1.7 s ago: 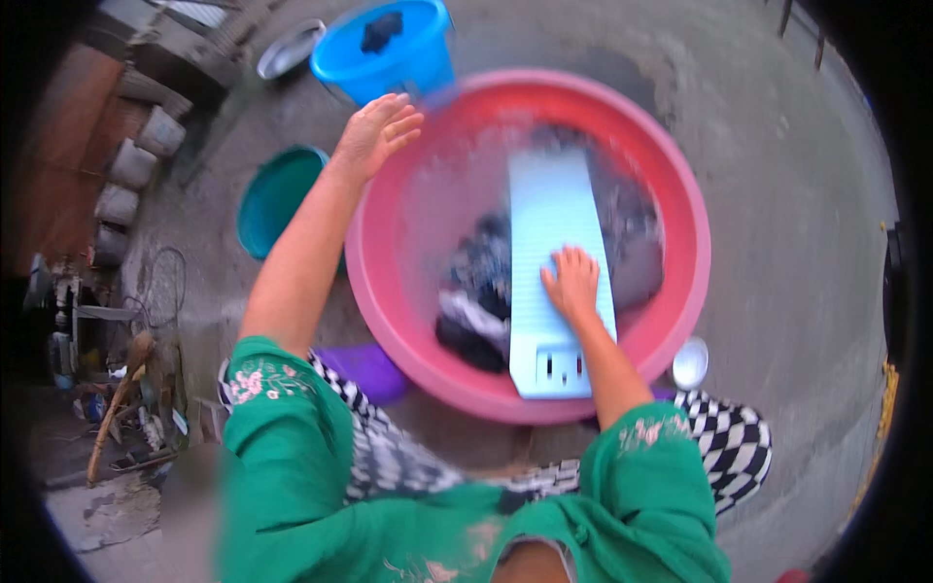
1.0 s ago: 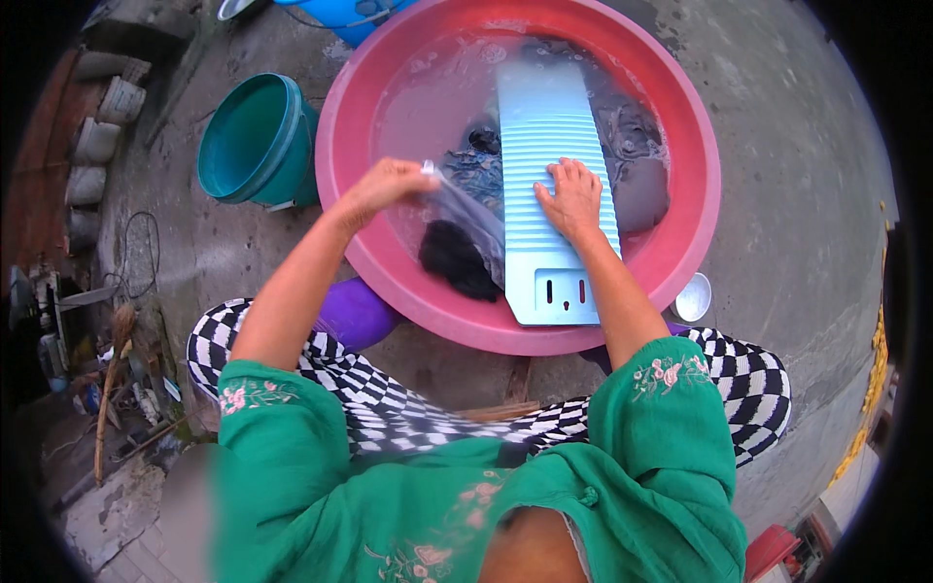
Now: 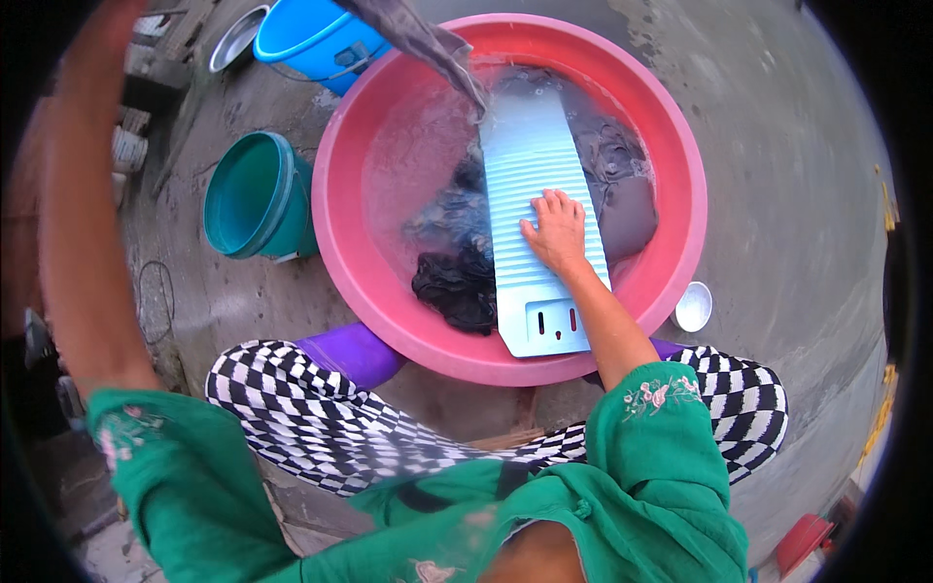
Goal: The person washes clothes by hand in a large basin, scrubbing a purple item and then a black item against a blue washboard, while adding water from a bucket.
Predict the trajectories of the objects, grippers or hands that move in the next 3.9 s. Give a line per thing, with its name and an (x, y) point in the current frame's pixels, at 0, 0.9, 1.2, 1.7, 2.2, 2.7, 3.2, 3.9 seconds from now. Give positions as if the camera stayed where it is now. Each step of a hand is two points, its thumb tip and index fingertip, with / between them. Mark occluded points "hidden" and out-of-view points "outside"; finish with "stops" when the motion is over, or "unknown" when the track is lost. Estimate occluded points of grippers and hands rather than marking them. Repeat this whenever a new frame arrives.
light purple cloth: (420, 41) (444, 219) (427, 176) (532, 206) (528, 182) (457, 196) (514, 232) (543, 218)
left hand: outside (437, 196)/(428, 192) (404, 128)/(407, 116) (532, 226)/(536, 208) (467, 198)/(510, 222) (426, 179)/(474, 178) (488, 226)/(520, 225) (513, 231)/(551, 236)
right hand: (524, 223)/(536, 202) (534, 241)/(546, 218) (522, 235)/(535, 212) (566, 163)/(529, 160) (529, 164)/(519, 166) (443, 200)/(453, 192) (521, 176)/(512, 177) (563, 163)/(529, 162)

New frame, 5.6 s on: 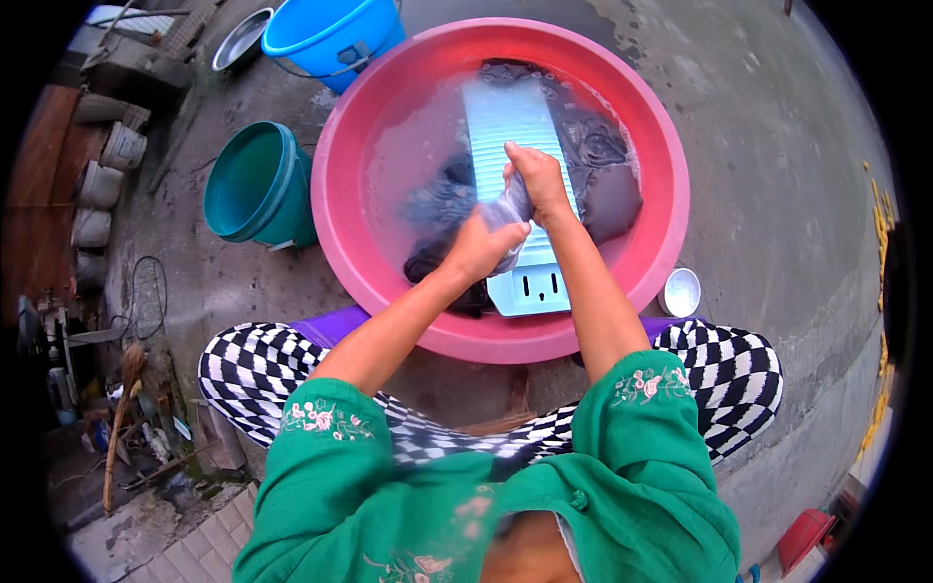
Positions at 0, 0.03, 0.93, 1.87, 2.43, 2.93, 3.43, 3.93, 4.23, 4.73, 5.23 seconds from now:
light blue washboard: (516, 182) (516, 182) (517, 197) (551, 238) stops
black garment with red trim: (437, 271) (437, 271) (437, 271) (437, 271) (437, 271) (471, 278) (478, 155) (314, 113) (416, 93) (520, 108) (450, 10)
dark blue patterned garment: (440, 204) (440, 204) (440, 204) (407, 191) (350, 136) (391, 216) stops
left hand: (525, 226)/(517, 225) (524, 226)/(513, 222) (383, 179)/(365, 161) (354, 156)/(367, 157) (254, 97)/(272, 87) (462, 278)/(450, 249) (398, 100)/(419, 103) (212, 34)/(237, 30) (233, 75)/(247, 76) (336, 140)/(327, 116) (509, 130)/(505, 115)
right hand: (507, 143)/(509, 167) (508, 145)/(510, 169) (557, 214)/(581, 208) (587, 245)/(617, 234) (531, 231)/(529, 208) (519, 288)/(510, 268) (487, 240)/(489, 188) (528, 30)/(522, 50) (669, 4)/(651, 3) outside unknown

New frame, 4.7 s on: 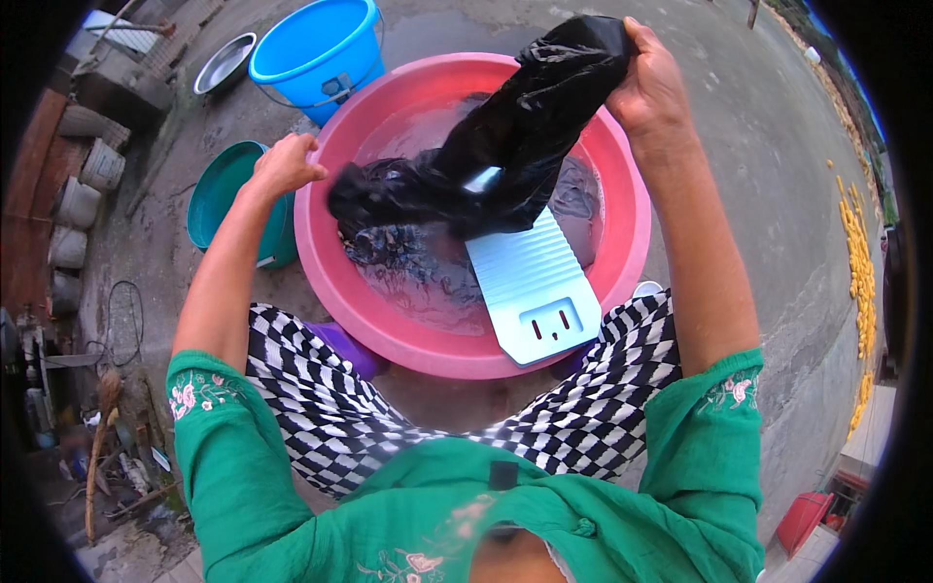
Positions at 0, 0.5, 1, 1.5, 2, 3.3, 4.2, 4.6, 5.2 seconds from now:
black garment with red trim: (496, 146) (484, 92) (397, 127) (382, 130) (448, 140) (370, 141) (329, 110) (374, 138) (377, 163)
left hand: (327, 172)/(317, 149) (484, 163)/(479, 151) (316, 12)/(377, 10) (255, 50)/(280, 55) (422, 106)/(416, 117) (401, 63)/(402, 62) (173, 55)/(191, 46) (255, 32)/(268, 25) (338, 37)/(355, 32)
right hand: (629, 22)/(608, 20) outside (484, 125)/(492, 127) (473, 71)/(459, 75) (489, 61)/(470, 57) (440, 157)/(443, 155) (492, 44)/(482, 48) (507, 103)/(493, 90) (466, 205)/(457, 168)

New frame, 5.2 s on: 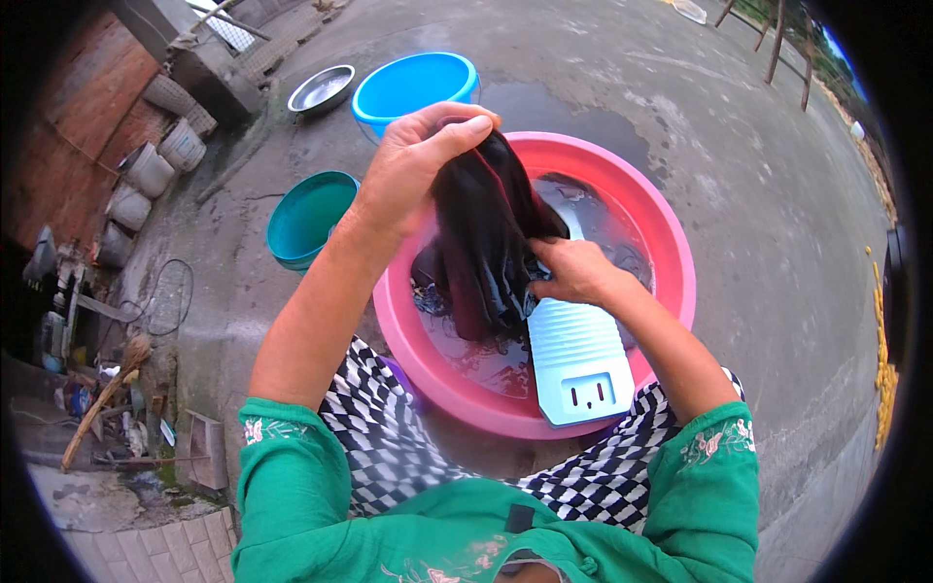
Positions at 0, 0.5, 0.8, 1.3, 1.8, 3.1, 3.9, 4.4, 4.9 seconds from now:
light blue washboard: (576, 332) (576, 332) (576, 332) (576, 332) (576, 332) (576, 332) (576, 332) (561, 291) (545, 331)
black garment with red trim: (488, 233) (492, 249) (487, 228) (468, 275) (407, 65) (435, 151) (434, 118) (458, 268) (465, 121)
left hand: (479, 121)/(491, 119) (455, 223)/(456, 205) (495, 223)/(511, 157) (431, 236)/(437, 225) outside (387, 51)/(382, 45) outside (434, 308)/(431, 303) outside
right hand: (538, 279)/(534, 245) (592, 188)/(594, 180) (528, 219)/(526, 196) (593, 208)/(591, 192) (611, 244)/(611, 229) (606, 249)/(604, 231) (589, 324)/(608, 313) (561, 340)/(568, 325) (563, 363)/(548, 354)

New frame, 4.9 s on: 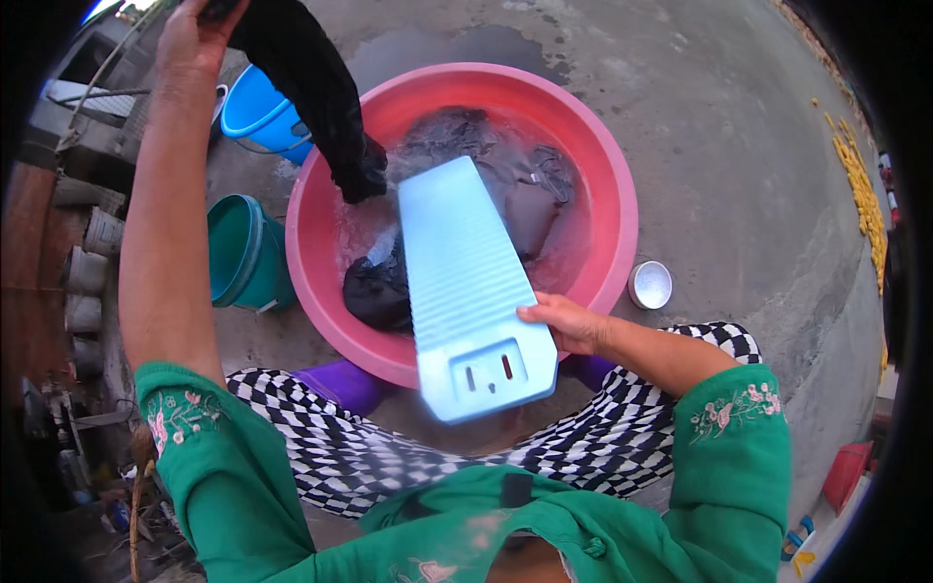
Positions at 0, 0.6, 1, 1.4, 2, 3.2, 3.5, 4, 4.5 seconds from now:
light blue washboard: (469, 289) (492, 312) (487, 306) stops
black garment with red trim: (313, 90) (469, 293) (469, 293) (434, 269) (451, 229) (450, 244) (450, 244) (440, 248) (433, 239)
left hand: outside (441, 313)/(437, 292) (507, 296)/(467, 253) (430, 240)/(433, 223) (403, 270)/(430, 234) (535, 346)/(532, 310) (533, 342)/(531, 306) (545, 335)/(541, 303) (535, 296)/(531, 266)
right hand: (516, 311)/(502, 302) (525, 362)/(537, 364) (652, 224)/(650, 208) (648, 336)/(647, 308) (663, 320)/(659, 320) (685, 252)/(685, 253) (533, 204)/(533, 210) (474, 238)/(461, 206) (473, 257)/(479, 240)

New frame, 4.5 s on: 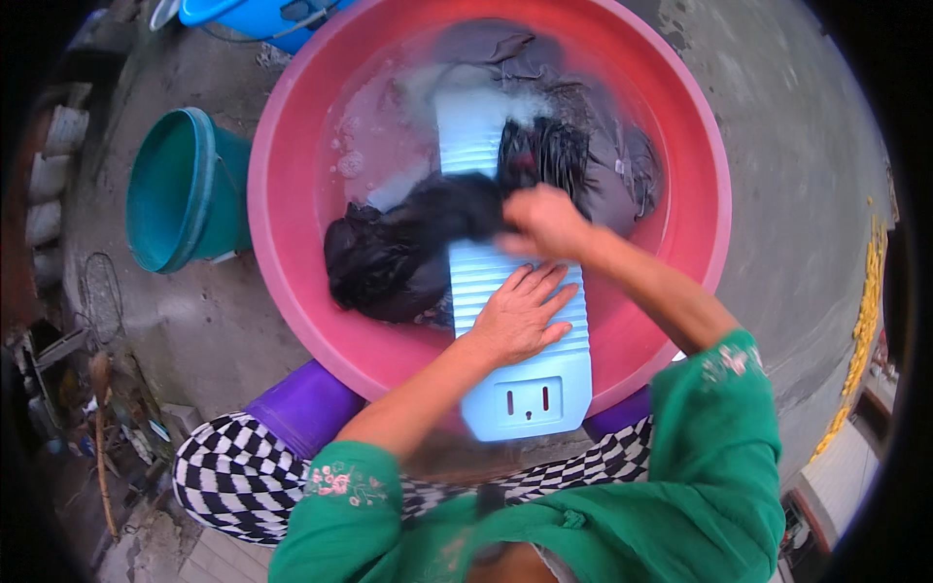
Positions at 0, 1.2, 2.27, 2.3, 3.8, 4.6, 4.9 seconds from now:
black garment with red trim: (459, 211) (455, 235) (454, 190) (453, 185) (437, 196) (464, 186) (491, 185)
left hand: (568, 327)/(574, 285) (569, 420)/(588, 369) (575, 416)/(596, 363) (577, 416)/(597, 362) (576, 411)/(599, 359) (571, 403)/(588, 350) (579, 407)/(598, 355)
right hand: (504, 243)/(518, 223) (528, 280)/(510, 249) (509, 182)/(512, 153) (507, 158)/(514, 131) (521, 175)/(525, 150) (578, 220)/(553, 185) (546, 164)/(551, 120)

